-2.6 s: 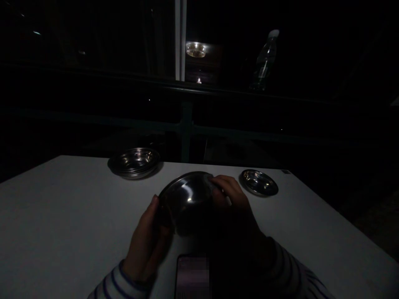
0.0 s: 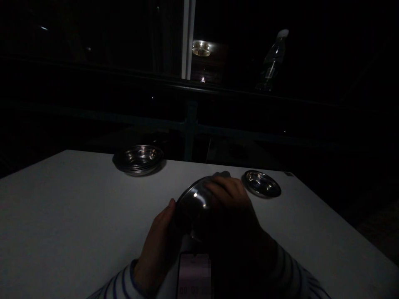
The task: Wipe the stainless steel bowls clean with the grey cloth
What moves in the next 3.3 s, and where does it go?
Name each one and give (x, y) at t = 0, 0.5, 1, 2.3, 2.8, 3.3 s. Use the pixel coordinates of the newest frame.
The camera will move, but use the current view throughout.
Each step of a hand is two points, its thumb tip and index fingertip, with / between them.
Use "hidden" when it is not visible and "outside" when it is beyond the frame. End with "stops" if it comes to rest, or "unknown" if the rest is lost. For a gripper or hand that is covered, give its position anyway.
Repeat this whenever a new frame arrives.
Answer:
stainless steel bowl: (196, 208) (192, 200) (189, 193) (187, 210) (184, 207) (179, 204)
grey cloth: (221, 179) (211, 184) (198, 195) (197, 191) (208, 182) (201, 184)
right hand: (206, 204)/(201, 190) (188, 223)/(182, 210) (181, 240)/(172, 225) (189, 220)/(185, 201) (196, 213)/(191, 192) (198, 219)/(190, 197)

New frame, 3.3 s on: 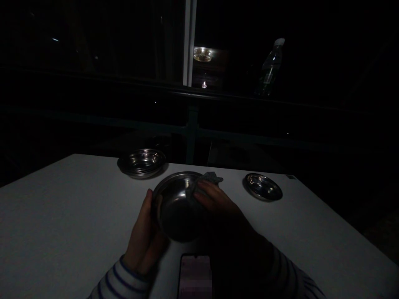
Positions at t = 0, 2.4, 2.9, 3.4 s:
stainless steel bowl: (181, 206) (192, 215) (189, 223) (193, 218)
grey cloth: (202, 186) (224, 215) (219, 215) (205, 218)
right hand: (199, 220)/(191, 199) (217, 233)/(224, 205) (220, 242)/(207, 224) (202, 261)/(185, 245)

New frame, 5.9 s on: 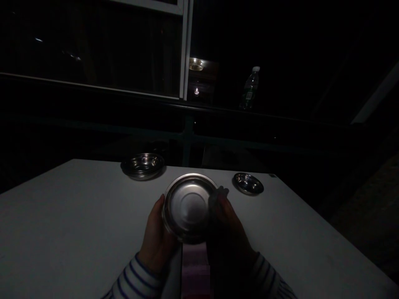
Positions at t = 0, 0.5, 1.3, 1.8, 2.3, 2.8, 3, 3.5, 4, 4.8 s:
stainless steel bowl: (191, 208) (199, 204) (187, 199) (187, 201) (188, 203) (188, 206) (188, 203) (188, 201) (186, 198) (185, 199)
grey cloth: (204, 197) (216, 189) (212, 173) (197, 185) (189, 192) (199, 187) (185, 197) (199, 184) (200, 184) (180, 203)
left hand: (172, 194)/(182, 191) (185, 185)/(194, 188) (173, 187)/(182, 185) unknown

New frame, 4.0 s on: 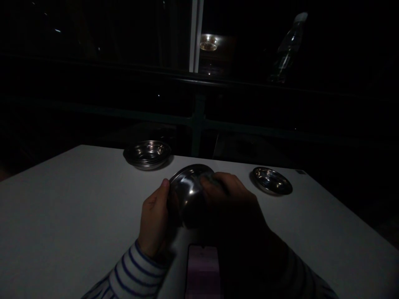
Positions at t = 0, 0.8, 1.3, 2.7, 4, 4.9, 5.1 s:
stainless steel bowl: (192, 197) (191, 196) (189, 194) hidden (176, 188) stops
grey cloth: (212, 179) (184, 202) (180, 204) (182, 204) (195, 197) (197, 189) (192, 198)
right hand: (203, 197)/(198, 183) (186, 218)/(179, 203) (184, 221)/(176, 208) (182, 220)/(176, 208) (192, 210)/(187, 201) (199, 206)/(194, 193) (197, 207)/(192, 193)

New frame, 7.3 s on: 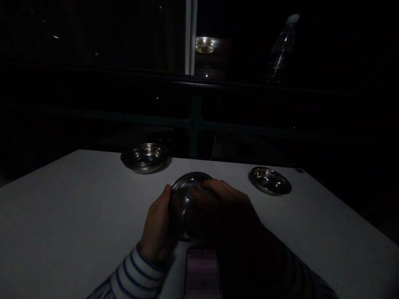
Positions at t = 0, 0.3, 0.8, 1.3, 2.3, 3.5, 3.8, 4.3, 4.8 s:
stainless steel bowl: (193, 206) (193, 206) (194, 206) (194, 207) (194, 208) (195, 207) (181, 191) stops
grey cloth: (201, 193) (202, 191) (201, 192) (196, 194) (204, 188) (193, 193) (178, 215) stops
left hand: (174, 186)/(185, 188) (174, 186)/(185, 190) (176, 187)/(186, 195) (177, 187)/(185, 198) (174, 187)/(184, 192) (173, 187)/(182, 199) (152, 184)/(164, 181) (156, 182)/(169, 179) (155, 182)/(169, 179)
right hand: (198, 204)/(197, 188) (198, 204)/(196, 192) (192, 211)/(192, 200) (193, 215)/(188, 202) (201, 202)/(199, 189) (189, 213)/(184, 201) (184, 236)/(177, 218) (182, 236)/(175, 217) (181, 241)/(174, 220)

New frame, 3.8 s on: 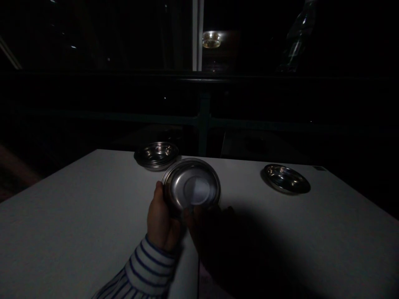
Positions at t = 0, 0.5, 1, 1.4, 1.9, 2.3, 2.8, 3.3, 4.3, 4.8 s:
stainless steel bowl: (192, 189) (196, 188) (195, 189) (204, 196) (206, 203) (206, 204) (206, 201) (197, 193) (190, 191) (193, 193)
grey cloth: (190, 212) (190, 210) (190, 211) (204, 196) (220, 180) (221, 180) (222, 177) (225, 176) (214, 193) (210, 196)
left hand: (164, 181)/(175, 178) (167, 179)/(180, 176) (167, 179)/(180, 176) (178, 183)/(191, 188) (183, 185)/(195, 191) (185, 183)/(197, 188) (184, 184)/(197, 184) (171, 180)/(186, 177) (172, 184)/(181, 176) (174, 186)/(185, 178)
right hand: (197, 233)/(189, 214) (195, 233)/(187, 214) (194, 237)/(186, 217) (195, 235)/(186, 216) (211, 204)/(212, 185) (216, 202)/(214, 184) (218, 196)/(211, 180) (224, 190)/(214, 179) (220, 194)/(213, 191) (212, 211)/(207, 206)

